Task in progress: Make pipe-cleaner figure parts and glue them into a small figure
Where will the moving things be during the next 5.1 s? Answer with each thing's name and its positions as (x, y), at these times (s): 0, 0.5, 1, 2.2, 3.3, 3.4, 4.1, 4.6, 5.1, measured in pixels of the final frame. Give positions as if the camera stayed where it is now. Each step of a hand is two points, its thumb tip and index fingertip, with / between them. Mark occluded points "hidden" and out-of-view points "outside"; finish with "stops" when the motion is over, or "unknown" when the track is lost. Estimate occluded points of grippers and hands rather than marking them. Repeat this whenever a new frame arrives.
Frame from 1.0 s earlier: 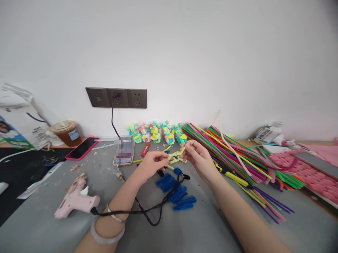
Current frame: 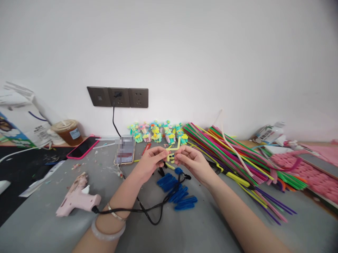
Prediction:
folded yellow pipe-cleaner piece: (174, 149) (174, 153) (169, 154) (172, 154) (175, 158) (175, 161) (175, 160) (174, 162) (174, 163)
left hand: (170, 152)/(167, 157) (173, 154)/(171, 157) (171, 151)/(168, 154) (172, 152)/(168, 153) (172, 154)/(171, 157) (174, 155)/(173, 159) (174, 155)/(172, 157) (175, 157)/(175, 157) (178, 161)/(176, 157)
right hand: (177, 153)/(179, 155) (174, 155)/(176, 158) (170, 159)/(172, 161) (174, 155)/(176, 161) (178, 156)/(178, 159) (179, 159)/(179, 161) (178, 160)/(179, 163) (177, 164)/(179, 165) (177, 163)/(178, 161)

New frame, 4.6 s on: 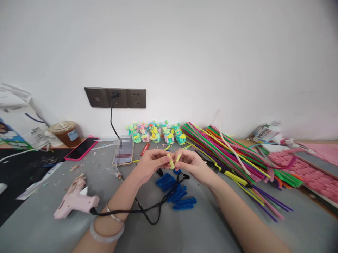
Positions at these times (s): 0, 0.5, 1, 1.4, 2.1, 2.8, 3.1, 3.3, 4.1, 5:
left hand: (173, 157)/(173, 157) (175, 161)/(174, 157) (176, 163)/(168, 163) (174, 158)/(172, 158) (174, 157)/(172, 159) (171, 156)/(171, 159) (171, 156)/(171, 156) (170, 156)/(170, 158) (173, 157)/(171, 157) (165, 150)/(166, 149)
right hand: (174, 164)/(177, 164) (174, 163)/(176, 161) (174, 163)/(176, 163) (175, 153)/(178, 157) (175, 157)/(177, 159) (174, 156)/(177, 163) (174, 155)/(177, 160) (174, 154)/(178, 161) (174, 154)/(178, 164) (176, 162)/(177, 165)

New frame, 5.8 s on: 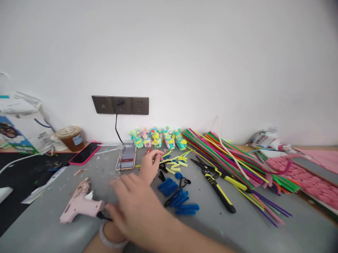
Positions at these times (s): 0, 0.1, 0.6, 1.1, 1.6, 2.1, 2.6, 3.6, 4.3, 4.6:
pink hot glue gun: (80, 205) (80, 205) (71, 199) (136, 175) (193, 153) stops
folded yellow pipe-cleaner piece: hidden hidden hidden hidden (154, 171) (172, 162) (175, 165) (170, 160) (176, 164) (175, 165)
right hand: (108, 207)/(111, 192) (89, 217)/(102, 189) (77, 216)/(88, 194) unknown

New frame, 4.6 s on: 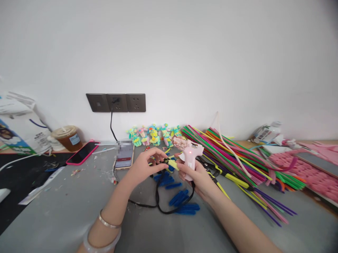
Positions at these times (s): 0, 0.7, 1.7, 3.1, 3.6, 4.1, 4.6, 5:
pink hot glue gun: (191, 153) (191, 152) (184, 157) (187, 156) (189, 154) (185, 157) (186, 156) (187, 156)
folded yellow pipe-cleaner piece: (173, 164) (166, 162) (156, 155) stops
left hand: (168, 164)/(165, 161) (161, 164)/(161, 162) (155, 158)/(155, 156) (153, 153)/(151, 153) (154, 153)/(152, 154) (155, 156)/(155, 155) (155, 155)/(154, 154) (153, 154)/(153, 153)
right hand: (176, 164)/(175, 157) (182, 157)/(178, 156) (186, 162)/(178, 172) (187, 161)/(181, 170) (189, 158)/(182, 169) (185, 162)/(179, 172) (186, 161)/(180, 171) (187, 160)/(182, 170)

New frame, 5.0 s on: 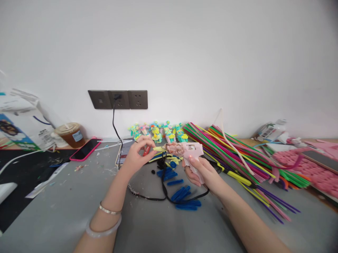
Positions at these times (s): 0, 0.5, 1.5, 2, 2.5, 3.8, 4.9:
pink hot glue gun: (190, 153) (190, 151) (106, 180) (49, 199) (74, 200) (81, 198) (81, 198)
folded yellow pipe-cleaner piece: hidden hidden hidden hidden hidden (183, 154) (176, 155)
folded yellow pipe-cleaner piece: (158, 149) (158, 148) (160, 152) (168, 157) (166, 153) (165, 150) (171, 161)
left hand: (155, 151)/(154, 150) (154, 150)/(154, 149) (159, 152)/(156, 153) (166, 158)/(163, 158) (165, 155)/(162, 154) (163, 151)/(160, 152) (170, 161)/(166, 161)

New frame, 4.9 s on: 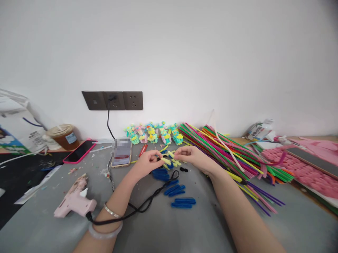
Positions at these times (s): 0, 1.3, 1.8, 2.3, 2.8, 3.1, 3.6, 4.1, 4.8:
folded yellow pipe-cleaner piece: (172, 155) (170, 162) (169, 162) (169, 161) (167, 160) (167, 156) (166, 153) stops
left hand: (166, 161)/(162, 162) (168, 162)/(164, 163) (169, 162)/(164, 164) (168, 161)/(164, 162) (168, 161)/(165, 162) (167, 158)/(164, 158) (166, 155)/(164, 155) stops
right hand: (173, 157)/(175, 159) (171, 162)/(172, 164) (171, 162)/(172, 165) (170, 161)/(172, 164) (168, 159)/(170, 161) (169, 156)/(170, 159) (167, 154)/(169, 155) stops

